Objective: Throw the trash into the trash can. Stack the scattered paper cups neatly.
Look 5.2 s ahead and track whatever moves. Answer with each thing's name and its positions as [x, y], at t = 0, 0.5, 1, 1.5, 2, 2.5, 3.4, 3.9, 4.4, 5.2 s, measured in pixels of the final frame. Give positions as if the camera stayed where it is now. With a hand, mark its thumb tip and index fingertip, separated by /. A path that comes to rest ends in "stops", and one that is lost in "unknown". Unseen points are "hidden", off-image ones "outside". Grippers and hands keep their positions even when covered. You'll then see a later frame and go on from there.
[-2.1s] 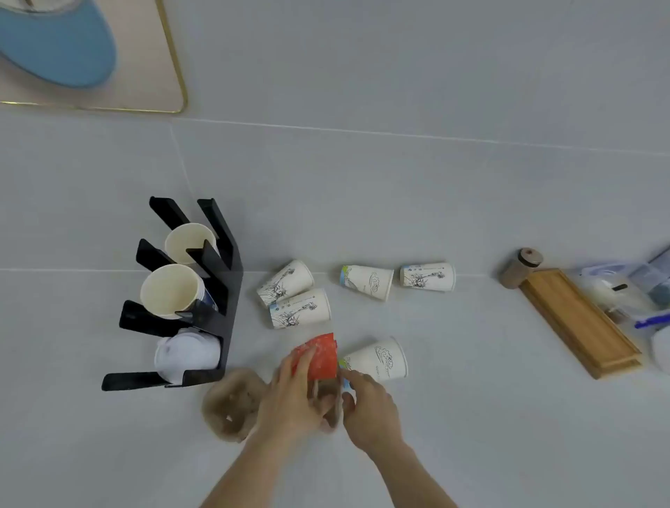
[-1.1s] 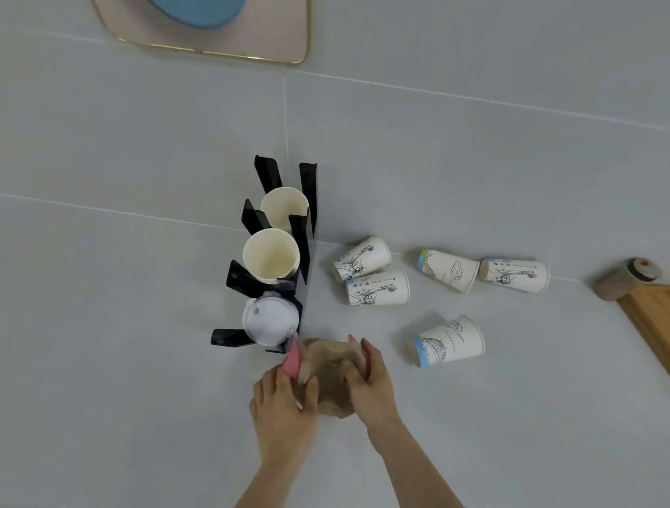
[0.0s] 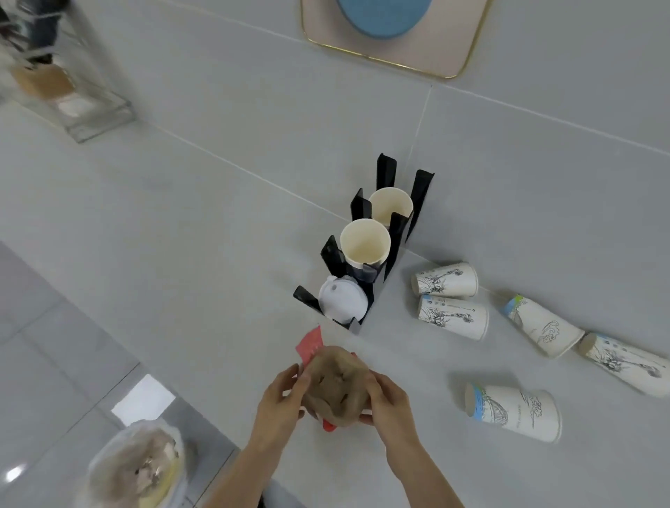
brown pulp cup carrier: [336, 384] [194, 411] outside outside outside hidden hidden hidden hidden hidden
red wrapper: [310, 345] [143, 385] outside outside hidden hidden hidden hidden hidden hidden
white paper cup with blue base: [515, 411] [515, 411] [515, 411] [515, 411] [515, 411] [515, 411] [515, 411] [515, 411] [509, 396] [435, 355]
left hand: [308, 371]/[302, 365] [145, 418]/[152, 411] outside outside outside [22, 413]/outside [495, 384]/[481, 317] [546, 427]/[549, 366] [528, 432]/[518, 353] [459, 384]/[435, 336]
right hand: [367, 377]/[354, 377] [211, 382]/[212, 393] [28, 490]/[34, 500] outside/[38, 447] outside [50, 408]/[102, 345] [530, 395]/[544, 369] [579, 432]/[601, 421] [548, 399]/[535, 400] [478, 341]/[486, 332]

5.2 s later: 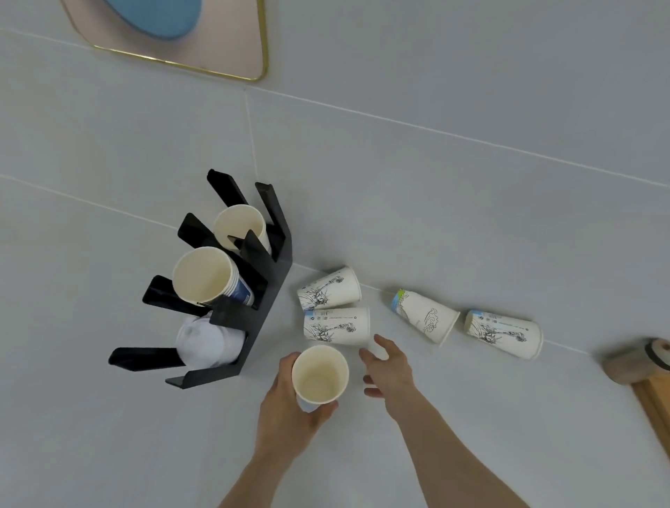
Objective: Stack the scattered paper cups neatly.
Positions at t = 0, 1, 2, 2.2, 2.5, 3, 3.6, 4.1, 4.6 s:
white paper cup with blue base: [319, 377] [313, 392] [324, 362] [323, 362] [321, 360] [331, 387] [343, 386] [349, 382] [349, 383]
white paper cup with ink drawing: [337, 326] [340, 357] [322, 350] [322, 350] [321, 350] hidden hidden hidden hidden
white paper cup with ink drawing: [330, 290] [330, 290] [330, 290] [320, 294] [348, 296] [343, 348] [357, 364] [364, 355] hidden
white paper cup with green and blue base: [425, 315] [425, 315] [425, 315] [425, 315] [425, 315] [425, 315] [425, 315] [417, 315] [381, 337]
left hand: [338, 408]/[307, 361] [353, 409]/[310, 350] [337, 378]/[306, 322] [338, 379]/[306, 322] [338, 381]/[308, 325] [357, 400]/[324, 335] [374, 400]/[346, 333] [380, 387]/[356, 327] [383, 390]/[352, 325]
right hand: [361, 350]/[372, 337] [348, 383]/[358, 353] [352, 299]/[364, 292] [344, 304]/[346, 306] [379, 303]/[373, 313] [377, 369]/[378, 335] [423, 351]/[429, 340] [437, 332]/[432, 335] [411, 354]/[405, 340]

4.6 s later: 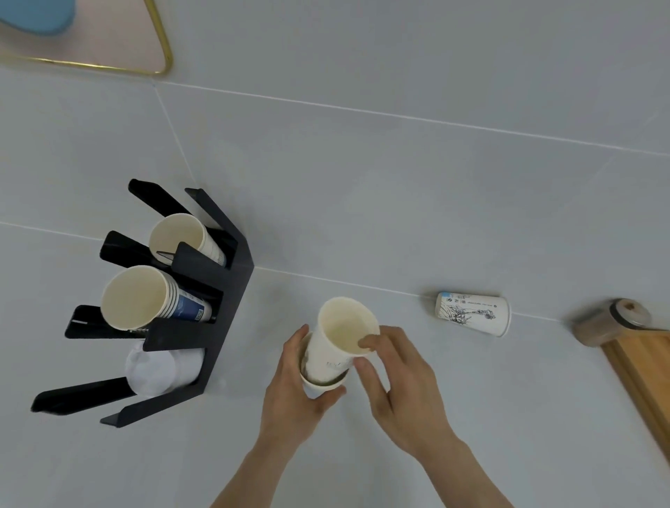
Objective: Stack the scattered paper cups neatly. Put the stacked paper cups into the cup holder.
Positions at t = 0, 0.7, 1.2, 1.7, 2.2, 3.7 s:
white paper cup with blue base: [319, 385] [329, 385] [339, 375] [341, 375] hidden [90, 207]
white paper cup with green and blue base: [339, 338] [337, 356] [348, 347] hidden hidden hidden
white paper cup with ink drawing: [473, 312] [473, 312] [462, 311] [377, 316] [348, 346] [100, 126]
left hand: [348, 392]/[309, 329] [359, 393]/[322, 329] [369, 384]/[333, 322] [369, 383]/[331, 322] [364, 375]/[323, 323] [13, 96]/[33, 113]
right hand: [365, 355]/[362, 339] [450, 337]/[450, 330] [483, 332]/[478, 337] [415, 321]/[410, 322] [380, 338]/[382, 317] [137, 107]/[133, 110]

